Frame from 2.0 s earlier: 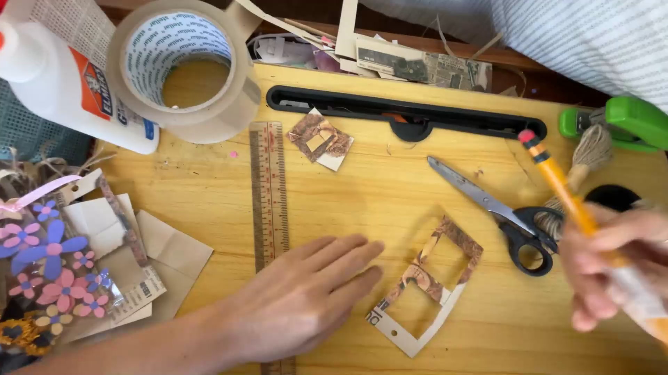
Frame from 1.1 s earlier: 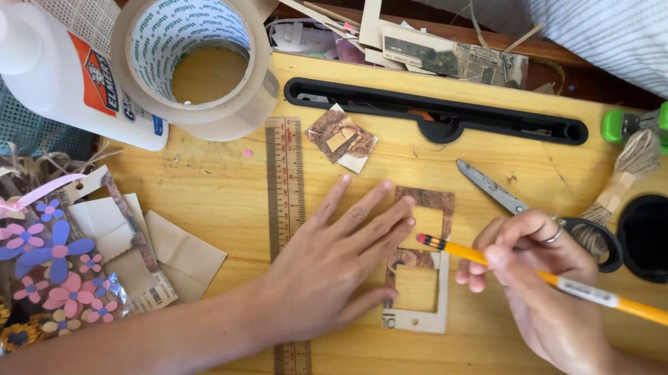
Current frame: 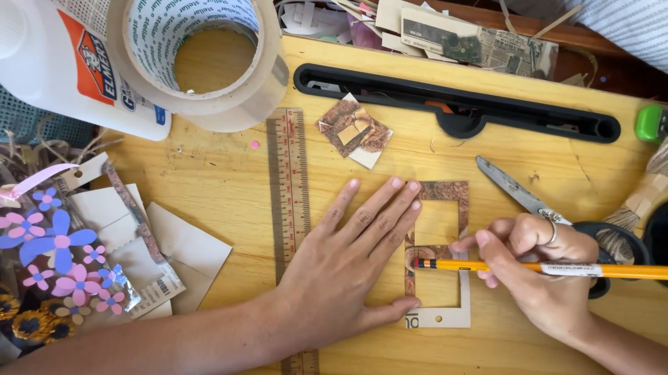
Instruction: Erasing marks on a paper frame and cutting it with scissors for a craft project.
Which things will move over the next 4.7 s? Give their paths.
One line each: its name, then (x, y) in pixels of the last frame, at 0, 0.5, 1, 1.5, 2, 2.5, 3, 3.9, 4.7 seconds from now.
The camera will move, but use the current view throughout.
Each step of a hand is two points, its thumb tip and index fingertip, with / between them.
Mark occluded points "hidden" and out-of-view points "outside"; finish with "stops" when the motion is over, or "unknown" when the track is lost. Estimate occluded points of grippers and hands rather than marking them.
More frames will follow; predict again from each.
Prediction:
paper frame with two windows: (437, 253) (438, 252) (439, 255) (429, 256) (418, 258) (423, 273) (429, 264) stops
yellow pencil with eraser: (538, 269) (541, 265) (541, 263) (543, 264) (549, 280) (562, 290) (558, 257) (554, 254) (548, 271)
right hand: (479, 234)/(525, 275) (480, 231)/(528, 268) (485, 228)/(527, 261) (485, 228)/(531, 265) (523, 248)/(484, 213) (488, 247)/(522, 257) (521, 223)/(542, 254) (512, 210)/(557, 258) (487, 239)/(546, 269)

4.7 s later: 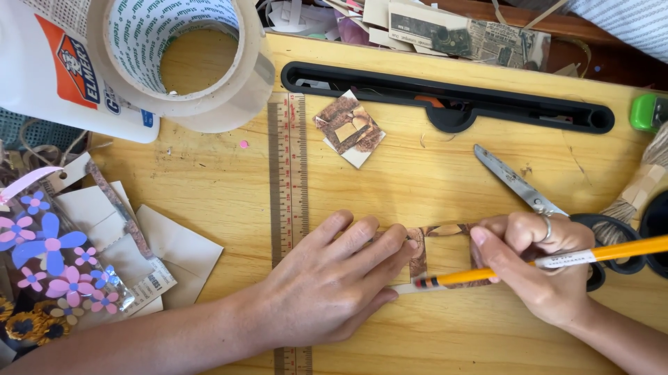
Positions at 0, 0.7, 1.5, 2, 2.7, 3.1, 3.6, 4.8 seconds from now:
yellow pencil with eraser: (538, 265) (538, 261) (541, 255) (543, 256) (548, 256) (543, 264) (549, 267) (560, 276)
right hand: (476, 234)/(536, 263) (473, 233)/(532, 260) (480, 224)/(534, 259) (477, 225)/(539, 256) (484, 227)/(544, 258) (477, 236)/(536, 263) (480, 232)/(546, 264) (482, 238)/(559, 265)

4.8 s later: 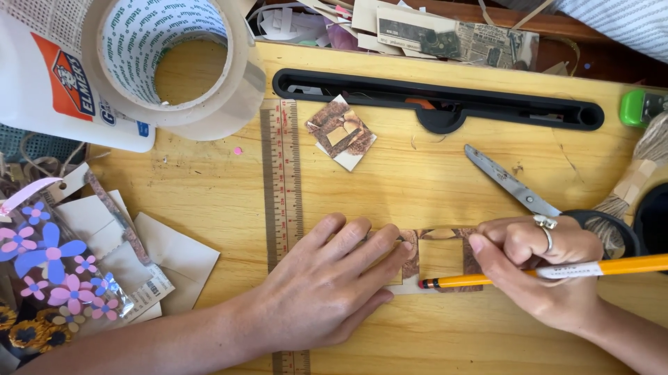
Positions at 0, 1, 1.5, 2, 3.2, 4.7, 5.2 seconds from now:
paper frame with two windows: (410, 260) (410, 263) (394, 281) (410, 328) (415, 245) (524, 356) (469, 331)
yellow pencil with eraser: (539, 273) (562, 249) (543, 273) (477, 287) stops
left hand: (393, 289)/(407, 248) (391, 289)/(414, 243) (377, 311)/(373, 269) (350, 337)/(374, 308) (256, 268)/(225, 204) (385, 258)/(428, 222) (457, 358)/(451, 330)
right hand: (471, 238)/(545, 263) (527, 213)/(557, 248) (505, 273)/(486, 211) (435, 339)/(424, 289) (428, 233)/(434, 238) (632, 370)/outside (621, 309)/(647, 331)

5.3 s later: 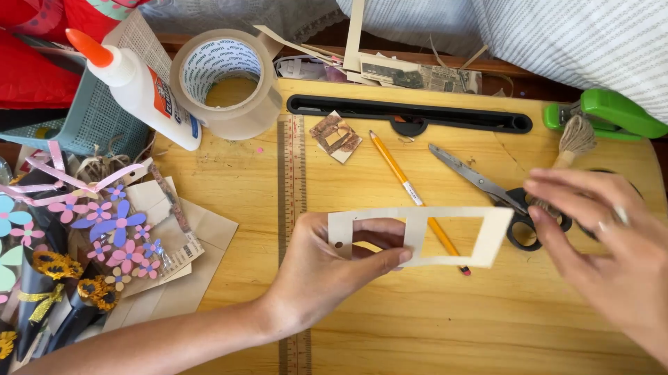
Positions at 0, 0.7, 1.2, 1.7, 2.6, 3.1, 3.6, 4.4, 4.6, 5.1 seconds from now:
paper frame with two windows: (415, 235) (408, 162) (449, 155) (458, 180) (457, 196) (456, 193) (457, 192) (451, 186) (455, 189) (456, 199)
black-handled scissors: (502, 196) (501, 197) (471, 218) (467, 269) (468, 261) (466, 255) (463, 250) (467, 255) (460, 253) (460, 257)
left hand: (408, 253)/(407, 239) (399, 182)/(395, 164) (441, 180)/(435, 155) (451, 209)/(445, 191) (450, 218)/(447, 201) (449, 217)/(443, 203) (447, 213)/(444, 199) (443, 205)/(443, 185) (444, 203)/(440, 200) (448, 211)/(447, 207)
right hand: (536, 208)/(530, 179) (513, 225)/(525, 195) (490, 291)/(423, 238) (455, 333)/(465, 310) (434, 309)/(415, 264) (431, 302)/(413, 255) (434, 294)/(412, 238) (436, 297)/(428, 263) (438, 302)/(421, 279) (434, 306)/(415, 239)

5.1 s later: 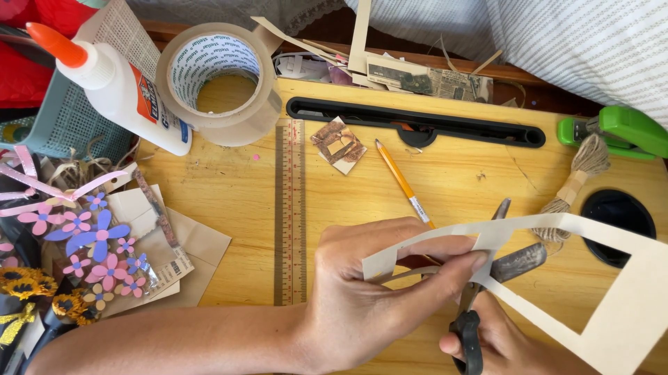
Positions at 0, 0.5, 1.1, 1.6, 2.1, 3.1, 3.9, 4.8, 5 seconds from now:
paper frame with two windows: (488, 248) (486, 241) (486, 241) (486, 239) (483, 248) (482, 246) (482, 243) (484, 234) (477, 218)
black-handled scissors: (473, 286) (474, 283) (475, 284) (476, 285) (471, 287) (474, 285) (473, 282) (475, 280) (466, 272)
left hand: (478, 260)/(477, 256) (473, 258)/(470, 253) (477, 258)/(472, 253) (477, 257)/(464, 263) (478, 260)/(471, 243) (474, 252)/(469, 247) (475, 250)/(470, 249) (475, 247)/(470, 235) (469, 232)/(465, 223)
right hand: (444, 342)/(423, 262) (442, 334)/(423, 258) (440, 327)/(425, 260) (442, 328)/(436, 276) (447, 336)/(424, 278) (443, 320)/(438, 296) (445, 316)/(441, 297) (450, 328)/(434, 297) (451, 330)/(429, 291)

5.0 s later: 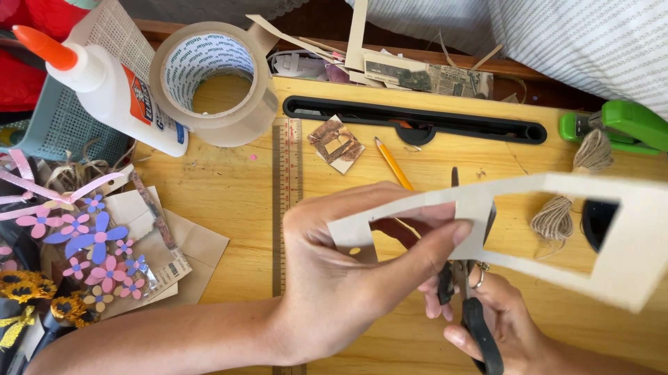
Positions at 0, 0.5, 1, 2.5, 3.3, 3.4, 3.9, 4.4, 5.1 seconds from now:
paper frame with two windows: (472, 219) (477, 294) (468, 263) (477, 247) (484, 251) (482, 250) (469, 281) (457, 291) (483, 251)
black-handled scissors: (464, 271) (558, 211) (641, 257) (619, 222) (600, 229) (592, 233) (585, 224) (595, 230) (484, 286)
left hand: (464, 233)/(459, 224) (450, 294)/(482, 336) (460, 268)/(482, 300) (456, 230)/(464, 226) (464, 250)/(461, 261) (463, 249)/(463, 259) (401, 292)/(446, 294) (462, 292)/(476, 278) (484, 263)/(489, 259)
right hand: (450, 330)/(428, 290) (532, 294)/(493, 250) (561, 281)/(574, 257) (507, 260)/(500, 272) (489, 262)/(503, 255) (485, 268)/(508, 256) (507, 276)/(516, 276) (523, 264)/(524, 255) (442, 341)/(434, 304)

